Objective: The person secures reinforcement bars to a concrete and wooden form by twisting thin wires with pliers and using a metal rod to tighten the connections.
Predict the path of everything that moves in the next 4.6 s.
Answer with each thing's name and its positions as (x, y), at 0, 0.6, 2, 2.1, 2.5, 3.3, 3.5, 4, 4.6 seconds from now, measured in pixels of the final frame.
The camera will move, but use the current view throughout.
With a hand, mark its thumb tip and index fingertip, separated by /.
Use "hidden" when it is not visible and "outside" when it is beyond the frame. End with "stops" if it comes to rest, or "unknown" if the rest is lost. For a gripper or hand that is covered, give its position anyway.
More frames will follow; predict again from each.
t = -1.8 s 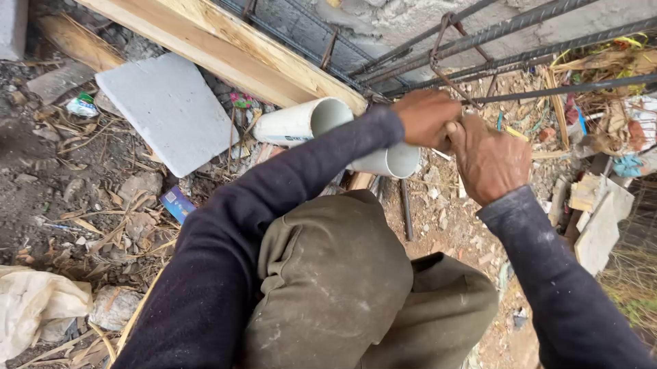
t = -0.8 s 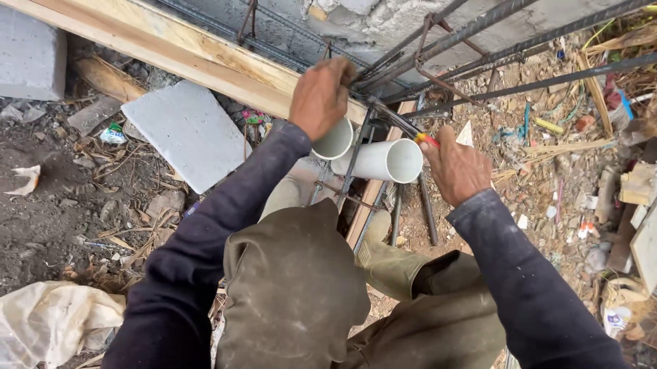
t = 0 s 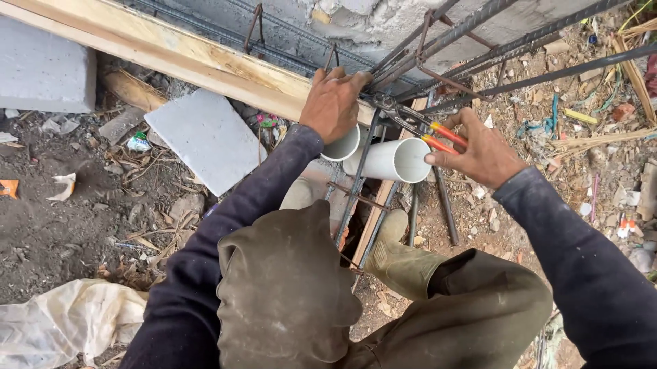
orange-handled pliers: (420, 125) (418, 127) (403, 128) (408, 123) (418, 113) (407, 117) (411, 125) (414, 121) (413, 137)
left hand: (348, 105)/(365, 78) (341, 99)/(360, 71) (338, 91)/(359, 71) (340, 88)/(361, 69) (344, 81)/(358, 65) (387, 46)/(390, 48) (390, 44)/(399, 39) (360, 63)/(359, 61) (347, 64)/(378, 39)
right hand: (427, 161)/(452, 129) (447, 120)/(449, 156) (429, 143)/(425, 150) (427, 148)/(438, 136) (438, 145)/(452, 125) (434, 124)/(431, 152) (440, 130)/(431, 159) (429, 148)/(444, 123) (445, 141)/(447, 177)

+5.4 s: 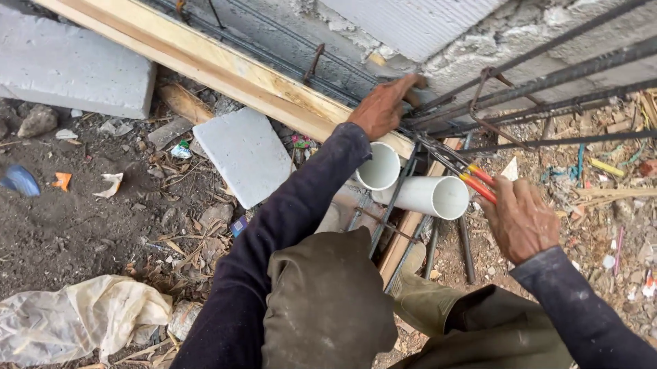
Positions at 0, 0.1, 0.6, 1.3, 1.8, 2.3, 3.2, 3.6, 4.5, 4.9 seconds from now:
orange-handled pliers: (459, 168) (457, 168) (456, 165) (453, 168) (413, 195) (392, 173) (371, 111) (378, 97) (482, 232) (529, 226)
left hand: (392, 112)/(416, 72) (391, 106)/(411, 71) (387, 113)/(406, 108) (383, 125)/(393, 123) (408, 151)/(395, 153) (359, 110)/(351, 122) (359, 83)/(352, 90) (377, 89)/(383, 89) (458, 218)/(440, 232) (480, 233)/(477, 219)
right hand: (483, 201)/(502, 184) (480, 193)/(491, 192) (464, 203)/(479, 187) (484, 179)/(472, 194) (404, 236)/(424, 214) (398, 170)/(383, 174) (389, 101)/(371, 97) (391, 91)/(368, 82) (467, 225)/(446, 207) (522, 212)/(502, 213)

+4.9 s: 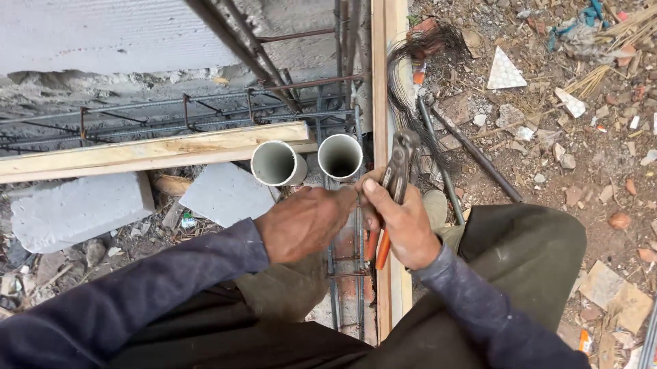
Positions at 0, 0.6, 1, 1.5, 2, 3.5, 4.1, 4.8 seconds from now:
orange-handled pliers: (391, 195) (426, 162) (453, 176) (470, 236) (486, 240) (289, 240) (279, 229) (284, 233)
dark metal rod: (475, 153) (475, 153) (475, 153) (475, 153) (475, 153) (429, 139) (465, 143) (380, 68)
left hand: (339, 222)/(347, 203) (388, 169)/(376, 173) (416, 177)/(404, 173) (442, 215)/(451, 226) (458, 223)/(456, 222) (309, 230)/(287, 241) (284, 220)/(274, 236) (290, 221)/(279, 238)
right hand: (368, 184)/(359, 190) (403, 161)/(390, 158) (438, 169)/(421, 165) (466, 202)/(446, 204) (469, 211)/(463, 216) (463, 181)/(460, 160) (494, 164)/(500, 160) (445, 63)/(423, 34)

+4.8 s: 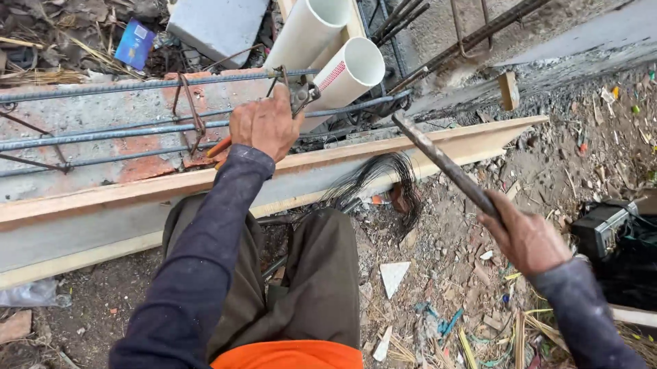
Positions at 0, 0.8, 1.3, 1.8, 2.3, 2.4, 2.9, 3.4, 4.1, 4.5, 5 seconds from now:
orange-handled pliers: (287, 107) (292, 108) (286, 106) (284, 122) (291, 101) (294, 91) (292, 90) (312, 99) (307, 104) (296, 94) (302, 78)
dark metal rod: (452, 171) (461, 183) (439, 187) (422, 202) (424, 180) (425, 177) (424, 171) (424, 224) (423, 239) (422, 225) (435, 216)
left hand: (304, 111)/(279, 100) (306, 111)/(282, 102) (293, 118)/(267, 113) (295, 125)/(273, 120) (302, 107)/(278, 98) (304, 106)/(276, 99) (299, 101)/(278, 92) (322, 105)/(300, 92) (321, 122)/(294, 95) (312, 112)/(292, 83) (312, 103)/(287, 89)
right hand: (485, 216)/(494, 194) (490, 245)/(511, 239) (462, 265)/(474, 267) (443, 273)/(451, 277) (444, 256)/(459, 251) (444, 252)/(460, 245) (433, 247)/(446, 251) (422, 236)/(418, 239) (411, 219)/(391, 221) (413, 215)/(391, 207) (417, 214)/(394, 205)

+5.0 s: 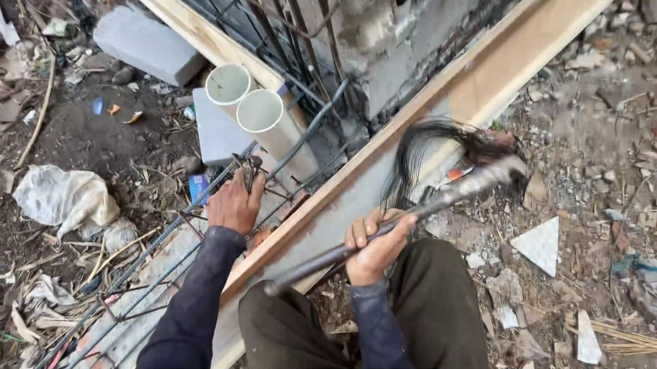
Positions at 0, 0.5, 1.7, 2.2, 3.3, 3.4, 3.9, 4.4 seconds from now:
orange-handled pliers: (247, 172) (249, 173) (255, 167) (255, 190) (258, 177) (254, 194) (253, 173) (254, 179)
dark metal rod: (395, 222) (392, 222) (365, 214) (390, 239) (328, 197) (332, 221) (339, 212) (351, 209)
right hand: (408, 221)/(381, 223) (404, 225)/(376, 224) (390, 206)/(364, 217) (408, 219)/(380, 227) (348, 180)/(331, 198) (350, 194)/(332, 210) (357, 187)/(336, 202) (369, 199)/(347, 214)

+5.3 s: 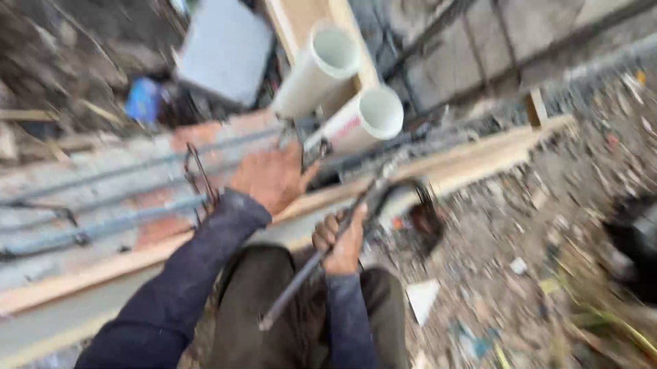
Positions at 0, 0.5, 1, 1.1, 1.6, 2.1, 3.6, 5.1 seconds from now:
orange-handled pliers: (311, 156) (317, 164) (321, 166) (316, 168) (289, 164) (307, 267) (436, 202) (460, 221)
dark metal rod: (331, 241) (351, 242) (420, 272) (461, 300) hidden hidden hidden hidden
bundle of thin black tie wire: (411, 188) (411, 188) (411, 188) (411, 188) (411, 188) (411, 188) (414, 214) (430, 218)
left hand: (320, 180)/(294, 169) (324, 170)/(298, 169) (327, 180)/(298, 169) (323, 177)/(293, 170) (307, 171)/(287, 161) (326, 253)/(319, 241) (422, 238)/(422, 233) (426, 222)/(422, 220)
right hand: (370, 208)/(344, 221) (381, 210)/(360, 224) (434, 241)/(415, 249) (467, 273)/(448, 276) (420, 333)/(415, 330) (446, 273)/(441, 254) (426, 204)/(430, 197) (451, 223)/(450, 217)

